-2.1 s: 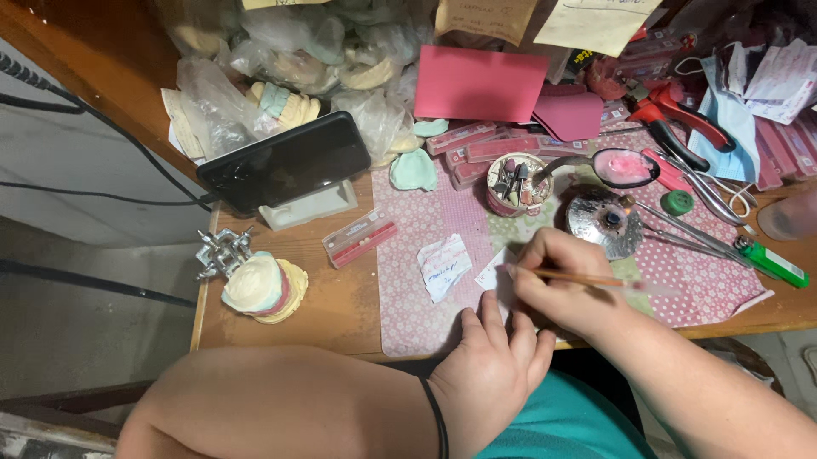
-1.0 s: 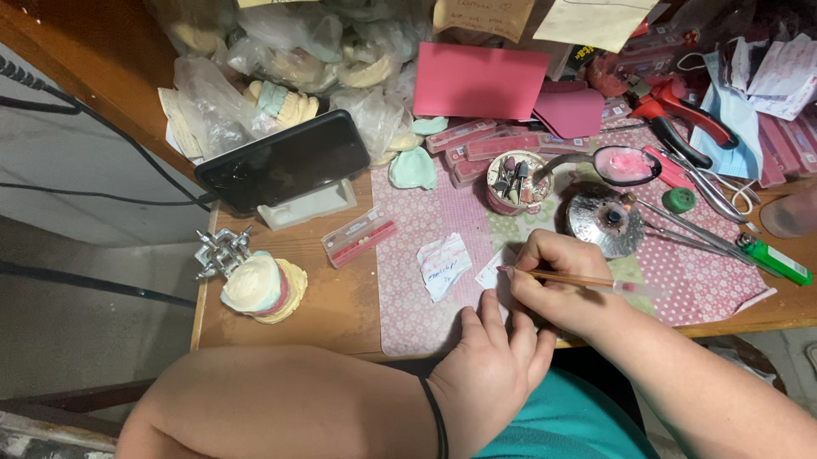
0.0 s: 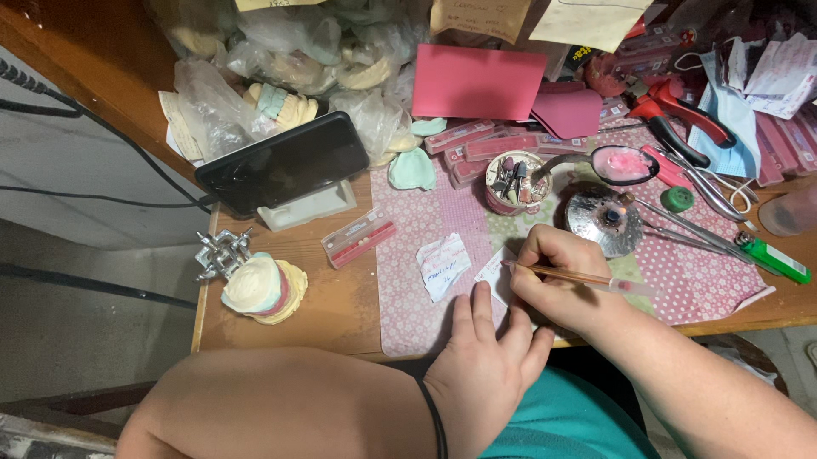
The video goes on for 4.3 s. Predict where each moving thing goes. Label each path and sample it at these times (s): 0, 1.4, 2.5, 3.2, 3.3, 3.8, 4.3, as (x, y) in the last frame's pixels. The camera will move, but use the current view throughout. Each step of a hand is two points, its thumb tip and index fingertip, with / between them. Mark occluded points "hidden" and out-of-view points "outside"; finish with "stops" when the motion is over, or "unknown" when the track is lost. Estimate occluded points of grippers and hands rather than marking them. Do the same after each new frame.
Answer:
orange pen with clear cap: (582, 278) (584, 289) (588, 287) (591, 287) (591, 286) (598, 285) (595, 299)
left hand: (530, 369)/(547, 331) (519, 376)/(554, 335) (518, 379)/(553, 337) (522, 376)/(554, 338) (519, 378)/(552, 337) (520, 378)/(552, 339) (518, 387)/(555, 343)
right hand: (519, 272)/(531, 275) (522, 289)/(528, 292) (526, 284)/(533, 286) (531, 281)/(538, 282) (531, 279)/(538, 281) (533, 279)/(542, 283) (529, 302)/(536, 304)

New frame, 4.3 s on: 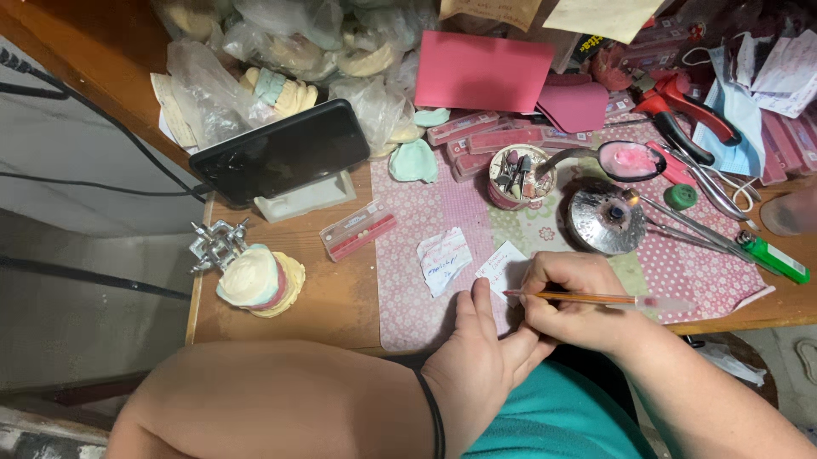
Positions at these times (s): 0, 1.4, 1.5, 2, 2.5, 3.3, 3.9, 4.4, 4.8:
orange pen with clear cap: (596, 298) (600, 294) (601, 294) (602, 292) (610, 289) stops
right hand: (530, 300)/(536, 303) (535, 289)/(544, 294) (535, 291)/(545, 295) (536, 287)/(547, 290) (541, 282)/(550, 284) (544, 275)/(552, 281) stops

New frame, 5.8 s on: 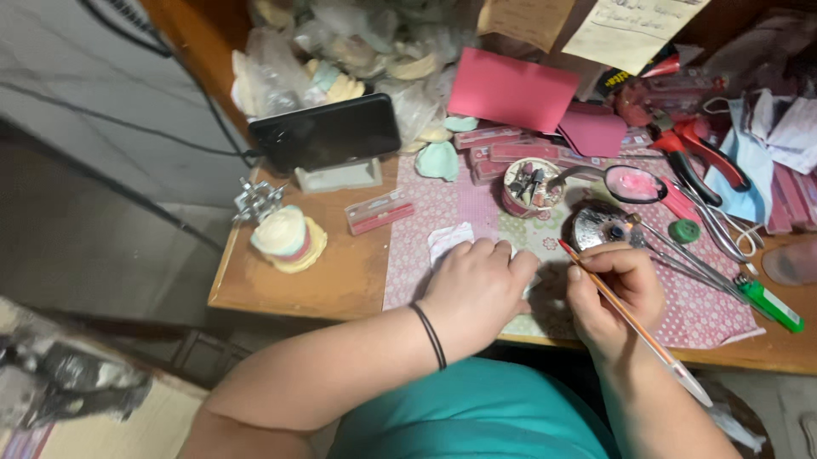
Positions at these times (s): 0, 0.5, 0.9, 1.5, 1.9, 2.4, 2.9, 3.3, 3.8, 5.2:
orange pen with clear cap: (631, 320) (575, 346) (287, 279) (293, 271) (198, 440) outside outside outside (495, 389) (554, 290)
small white paper slip: (526, 289) (459, 327) (214, 433) outside outside hidden hidden hidden hidden hidden
crumpled paper note with blue writing: (449, 241) (449, 241) (449, 241) (449, 241) (449, 241) (449, 241) (449, 241) (449, 241) (449, 241) (483, 269)
dental cast on metal articulator: (281, 229) (281, 229) (276, 223) (291, 220) (198, 386) outside (73, 429) (61, 444) (75, 442) (75, 442)
left hand: (526, 310)/(517, 269) (436, 325)/(451, 322) outside/(198, 441) outside outside outside outside outside (389, 308)/(386, 298) (477, 263)/(486, 259)
right hand: (576, 269)/(594, 267) (533, 285)/(510, 275) (262, 311)/(258, 222) (261, 300)/(264, 237) outside/(143, 428) outside outside outside (435, 352)/(431, 328) (497, 276)/(522, 256)

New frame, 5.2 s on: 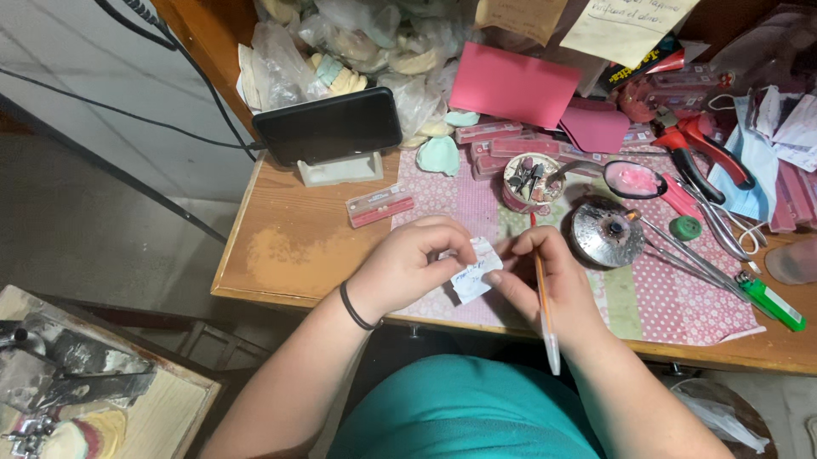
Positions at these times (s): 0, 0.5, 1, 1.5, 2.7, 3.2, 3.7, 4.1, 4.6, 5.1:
orange pen with clear cap: (543, 291) (548, 289) (551, 276) (548, 284) (554, 290) (549, 292) stops
left hand: (465, 263)/(474, 260) (457, 263)/(474, 260) (470, 292)/(472, 265) (470, 293)/(474, 262) (469, 297)/(473, 263) stops
right hand: (485, 277)/(512, 257) (513, 258)/(514, 240) (495, 278)/(500, 274) (491, 277)/(499, 278) (494, 287)/(505, 287) (488, 289)/(499, 288) (488, 289)/(498, 289) (488, 286)/(498, 287) (492, 285)/(504, 289) (489, 293)/(501, 297)

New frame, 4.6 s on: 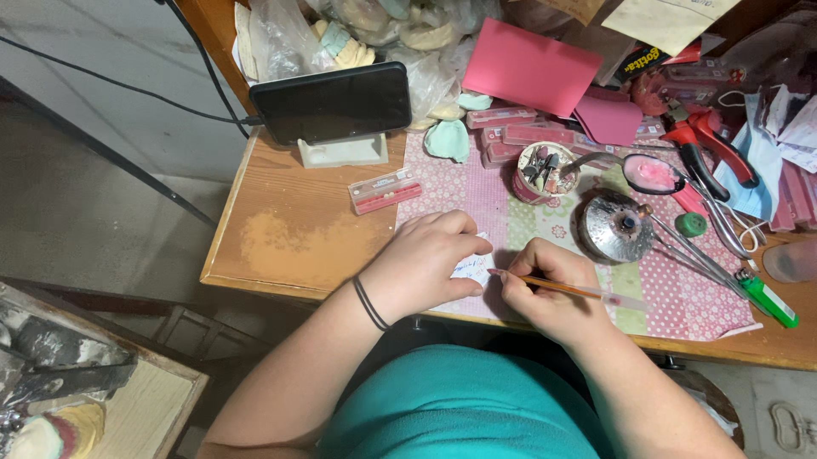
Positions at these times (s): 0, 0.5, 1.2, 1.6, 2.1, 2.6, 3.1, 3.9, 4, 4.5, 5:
orange pen with clear cap: (566, 288) (561, 292) (566, 293) (569, 291) (606, 296) (569, 283) (568, 281) (659, 327) (690, 342) outside outside
crumpled paper note with blue writing: (472, 265) (473, 264) (472, 266) (474, 267) (472, 266) (471, 266) (471, 266) (527, 268) (551, 272) (685, 308) (722, 300)
left hand: (480, 291)/(483, 254) (479, 292)/(484, 255) (480, 292)/(484, 255) (479, 293)/(484, 255) (477, 291)/(486, 252) (472, 282)/(484, 251) (471, 283)/(484, 252) (514, 274)/(498, 271) (559, 291)/(560, 271) (689, 317)/(696, 308) (732, 316)/(746, 307)
right hand: (503, 277)/(515, 281) (500, 285)/(512, 289) (505, 283)/(516, 290) (508, 279)/(521, 285) (534, 262)/(547, 263) (509, 273)/(515, 270) (509, 273)/(516, 271) (549, 276)/(582, 279) (574, 280)/(608, 286) (707, 327)/(765, 341) (733, 337)/(785, 361)

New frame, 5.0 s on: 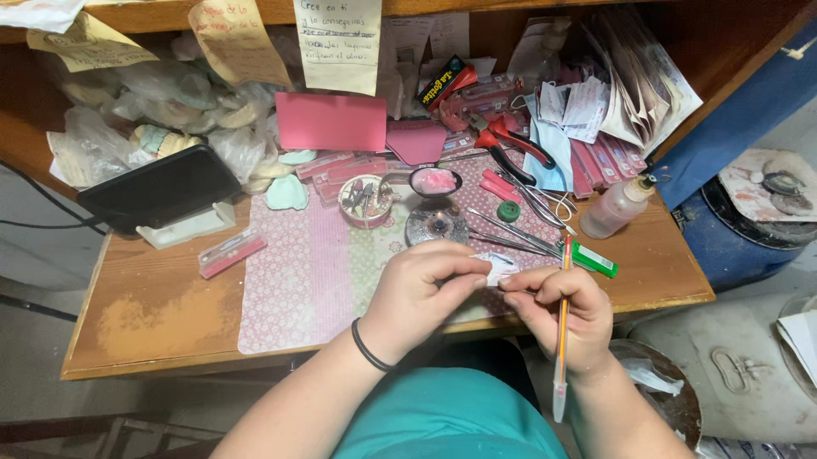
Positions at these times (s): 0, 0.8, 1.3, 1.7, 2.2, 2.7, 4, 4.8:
orange pen with clear cap: (563, 325) (529, 159) (524, 205) (513, 164) (476, 183) (476, 183) hidden hidden
crumpled paper note with blue writing: (498, 268) (577, 111) (571, 108) stops
clear and red denture teeth case: (232, 252) (232, 252) (232, 252) (232, 252) (231, 252) (318, 270) (342, 279) (343, 281)
left hand: (483, 279)/(488, 268) (375, 348)/(401, 349) (301, 369)/(321, 360) (281, 359)/(286, 351) (213, 277)/(205, 258) (288, 292)/(286, 288) (329, 304)/(324, 288) (330, 305)/(323, 290)
right hand: (504, 296)/(538, 304) (560, 160)/(558, 140) (539, 213)/(559, 246) (531, 197)/(558, 193) (505, 203)/(492, 198) (339, 294)/(343, 256) (468, 139)/(449, 128) (461, 127)/(449, 123)

